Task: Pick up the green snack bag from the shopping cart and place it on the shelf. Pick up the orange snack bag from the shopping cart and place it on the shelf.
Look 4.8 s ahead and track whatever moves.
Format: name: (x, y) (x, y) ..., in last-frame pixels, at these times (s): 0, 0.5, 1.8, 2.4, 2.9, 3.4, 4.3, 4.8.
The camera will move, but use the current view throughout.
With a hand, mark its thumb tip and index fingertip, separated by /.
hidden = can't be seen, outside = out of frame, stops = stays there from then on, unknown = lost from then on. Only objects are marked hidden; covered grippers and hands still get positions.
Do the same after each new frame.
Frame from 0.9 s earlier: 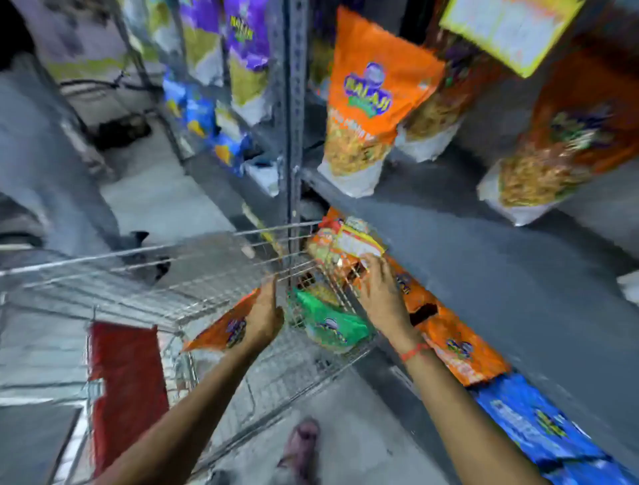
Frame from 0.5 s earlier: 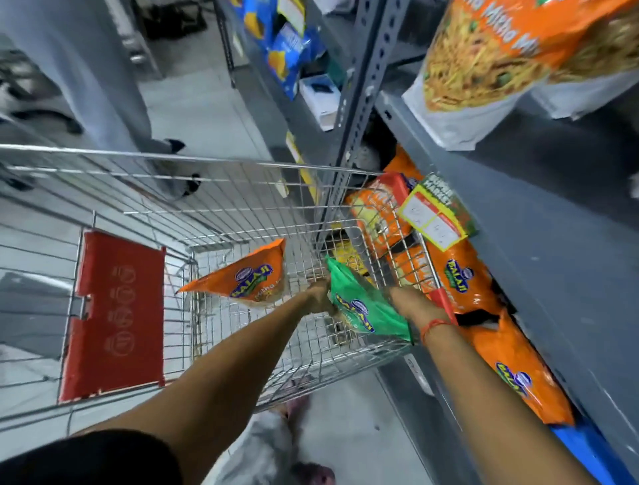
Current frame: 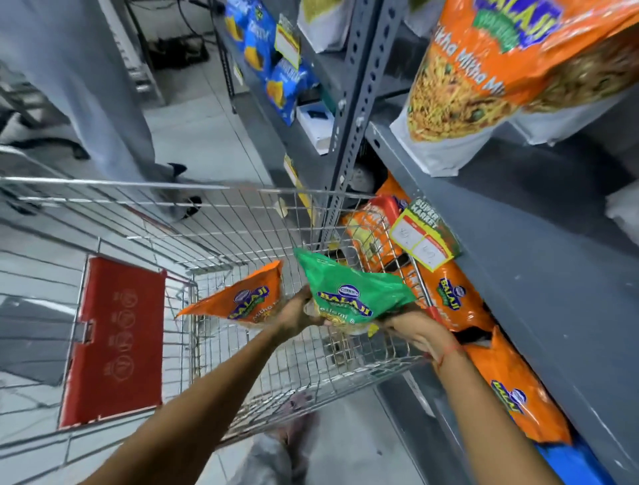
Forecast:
green Balaji snack bag: (347, 297) (620, 257) hidden hidden hidden hidden hidden hidden
orange Balaji snack bag: (245, 298) (245, 298) (245, 298) (247, 300) (250, 291) (403, 215) outside outside
left hand: (322, 318)/(322, 288) (494, 330)/(489, 276) (606, 436)/(592, 368) (248, 332)/(243, 320) (243, 318)/(246, 309) (340, 261)/(329, 229) outside outside
right hand: (384, 329)/(380, 314) (547, 357)/outside outside (276, 304)/(287, 284) (279, 299)/(282, 279) (397, 271)/(429, 234) outside outside

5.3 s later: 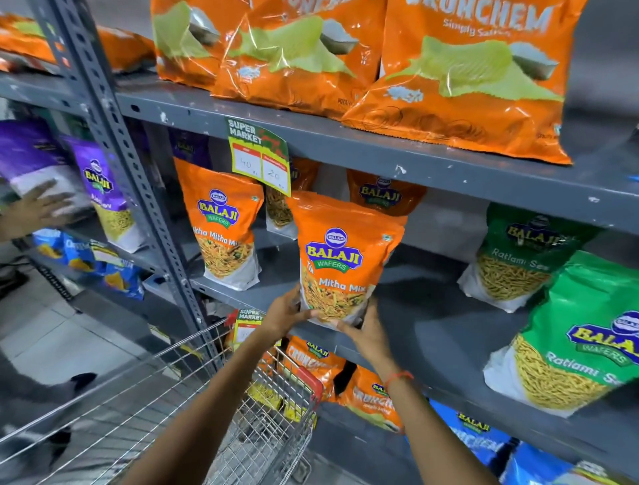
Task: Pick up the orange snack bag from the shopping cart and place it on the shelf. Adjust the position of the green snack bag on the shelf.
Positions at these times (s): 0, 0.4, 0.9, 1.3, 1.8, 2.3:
green Balaji snack bag: (584, 340) (584, 340) (584, 340) (585, 336) (553, 329) (549, 327)
left hand: (319, 313)/(313, 288) (313, 311)/(310, 286) (448, 349)/(427, 298) (521, 392)/(500, 354) (489, 379)/(474, 355) (498, 388)/(481, 352)
right hand: (330, 322)/(360, 292) (325, 318)/(354, 296) (505, 347)/(526, 330) (563, 397)/(592, 381) (532, 388)/(560, 373) (521, 402)/(553, 374)

